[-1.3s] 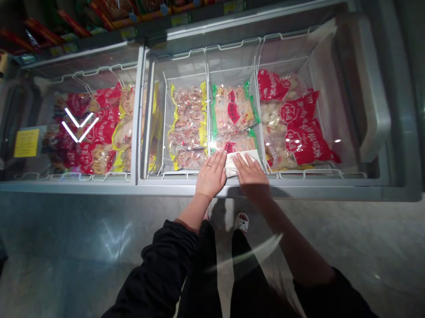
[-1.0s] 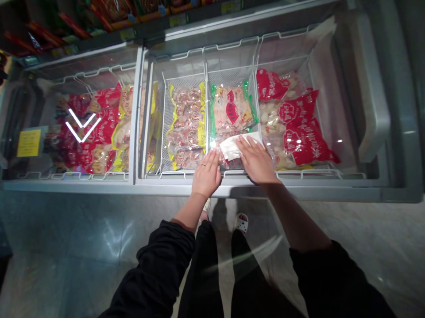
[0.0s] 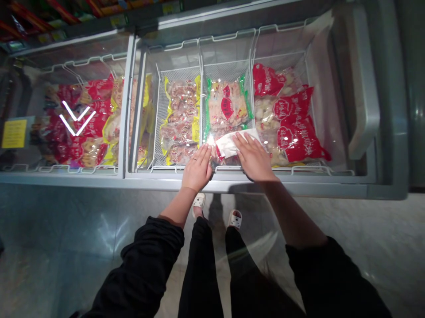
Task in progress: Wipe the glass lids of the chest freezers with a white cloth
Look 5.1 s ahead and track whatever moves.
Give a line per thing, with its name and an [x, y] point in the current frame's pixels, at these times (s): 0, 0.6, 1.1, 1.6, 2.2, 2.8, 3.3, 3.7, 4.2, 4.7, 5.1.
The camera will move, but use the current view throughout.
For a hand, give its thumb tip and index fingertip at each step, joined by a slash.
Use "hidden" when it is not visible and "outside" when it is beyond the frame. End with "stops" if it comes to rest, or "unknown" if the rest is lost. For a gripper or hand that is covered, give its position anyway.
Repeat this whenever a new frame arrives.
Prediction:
white cloth: [237, 143] [256, 143] [260, 140] [259, 143] [271, 137] [274, 133] [275, 135] [272, 148] [291, 150] [297, 144] [297, 138]
left hand: [207, 164]/[212, 147] [206, 164]/[212, 148] [243, 161]/[245, 142] [241, 163]/[242, 143] [243, 163]/[242, 144] [240, 163]/[242, 144] [242, 163]/[242, 144] stops
right hand: [240, 152]/[232, 138] [256, 153]/[251, 137] [258, 150]/[249, 137] [259, 152]/[249, 140] [272, 148]/[263, 133] [277, 146]/[266, 129] [276, 148]/[266, 130] [272, 160]/[262, 142] [290, 162]/[283, 143] [294, 154]/[289, 135] [297, 151]/[289, 133]

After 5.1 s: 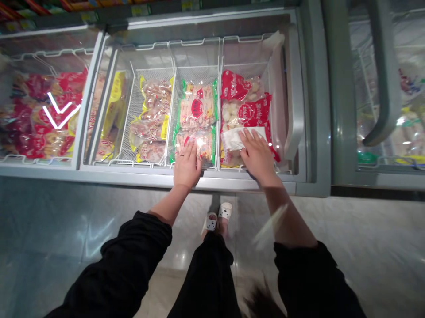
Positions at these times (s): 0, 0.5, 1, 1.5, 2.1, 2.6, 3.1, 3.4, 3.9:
white cloth: [244, 138] [239, 138] [250, 142] [250, 145] [257, 131] [256, 126] [253, 126] [255, 131] [254, 127]
left hand: [196, 157]/[198, 142] [209, 155]/[211, 138] [225, 157]/[228, 140] [226, 159]/[229, 141] [227, 159]/[229, 141] [227, 159]/[229, 139] [224, 159]/[224, 140] [223, 159]/[222, 141] [222, 159]/[221, 142]
right hand: [243, 150]/[238, 133] [239, 149]/[233, 133] [253, 152]/[244, 137] [255, 155]/[245, 140] [258, 141]/[251, 126] [255, 137]/[248, 122] [253, 137]/[246, 122] [252, 142]/[249, 126] [251, 139]/[247, 119]

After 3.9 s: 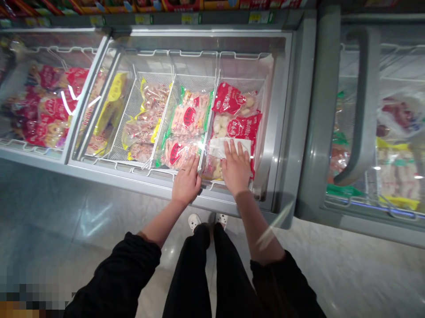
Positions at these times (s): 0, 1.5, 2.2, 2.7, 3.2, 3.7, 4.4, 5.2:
white cloth: [230, 148] [226, 140] [202, 141] [198, 136] [189, 136] [182, 130] [169, 129] [159, 118]
left hand: [196, 175]/[198, 157] [186, 158]/[187, 141] [185, 158]/[185, 139] [171, 152]/[169, 131] [160, 148]/[155, 126] [157, 145]/[150, 125] [143, 149]/[145, 133] [139, 151]/[140, 133]
right hand: [226, 159]/[225, 140] [221, 148]/[223, 132] [199, 150]/[198, 135] [194, 146]/[191, 129] [186, 145]/[184, 129] [180, 139]/[177, 124] [169, 138]/[164, 123] [159, 128]/[155, 116]

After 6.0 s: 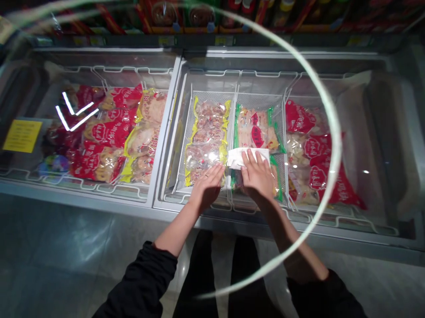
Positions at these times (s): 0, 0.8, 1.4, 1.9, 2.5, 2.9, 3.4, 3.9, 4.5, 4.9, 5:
white cloth: [248, 158] [235, 146] [221, 146] [208, 149] [199, 146] [191, 156] [185, 153] [186, 151] [182, 146] [186, 137] [187, 141]
left hand: [215, 181]/[226, 167] [209, 183]/[219, 167] [191, 182]/[200, 165] [192, 182]/[199, 165] [181, 179]/[184, 160] [169, 179]/[173, 161] [169, 179]/[171, 160] [169, 179]/[168, 158] [165, 168]/[162, 145] [166, 150]/[169, 132] [165, 149]/[169, 133]
right hand: [243, 166]/[242, 151] [232, 153]/[227, 141] [220, 154]/[216, 141] [206, 158]/[201, 144] [198, 155]/[193, 143] [191, 164]/[185, 150] [185, 160]/[180, 148] [184, 159]/[179, 147] [180, 154]/[174, 143] [185, 144]/[178, 133] [186, 149]/[178, 137]

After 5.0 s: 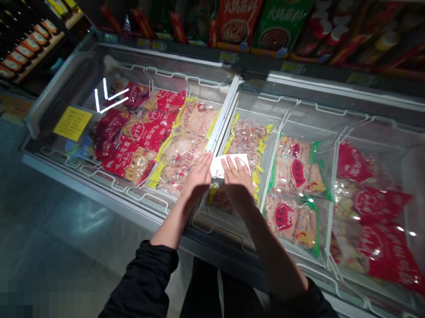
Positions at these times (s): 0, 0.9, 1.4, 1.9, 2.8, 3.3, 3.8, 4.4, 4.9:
white cloth: [230, 165] [226, 152] [227, 152] [231, 154] [234, 162] [248, 163] [260, 162] [268, 170] [289, 177]
left hand: [205, 169]/[214, 154] [206, 171]/[214, 154] [210, 172]/[214, 155] [208, 170]/[215, 153] [214, 155]/[222, 141] [224, 165]/[233, 153] [222, 166]/[235, 155] [235, 174]/[247, 161] [255, 179]/[263, 165]
right hand: [227, 174]/[221, 159] [224, 160]/[218, 149] [223, 162]/[218, 148] [225, 163]/[221, 147] [226, 169]/[224, 155] [241, 169]/[243, 154] [252, 169]/[254, 154] [259, 177]/[260, 162] [283, 184]/[281, 167]

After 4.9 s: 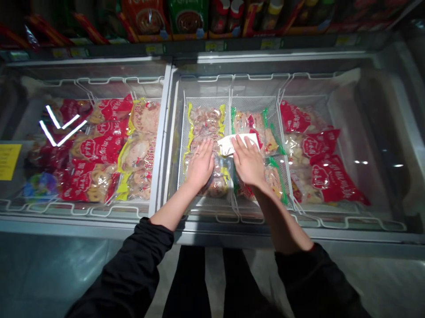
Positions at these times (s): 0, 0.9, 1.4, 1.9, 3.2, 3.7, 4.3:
white cloth: [238, 144] [239, 138] [239, 141] [247, 152] [269, 135] [266, 140] [273, 141]
left hand: [211, 156]/[214, 141] [212, 161]/[217, 144] [213, 161]/[217, 144] [227, 161]/[230, 143] [240, 162]/[243, 143] stops
right hand: [235, 153]/[231, 138] [236, 147]/[231, 132] [236, 150]/[230, 135] [242, 162]/[235, 147] [268, 145]/[263, 129] [264, 149]/[258, 133] [273, 149]/[266, 135]

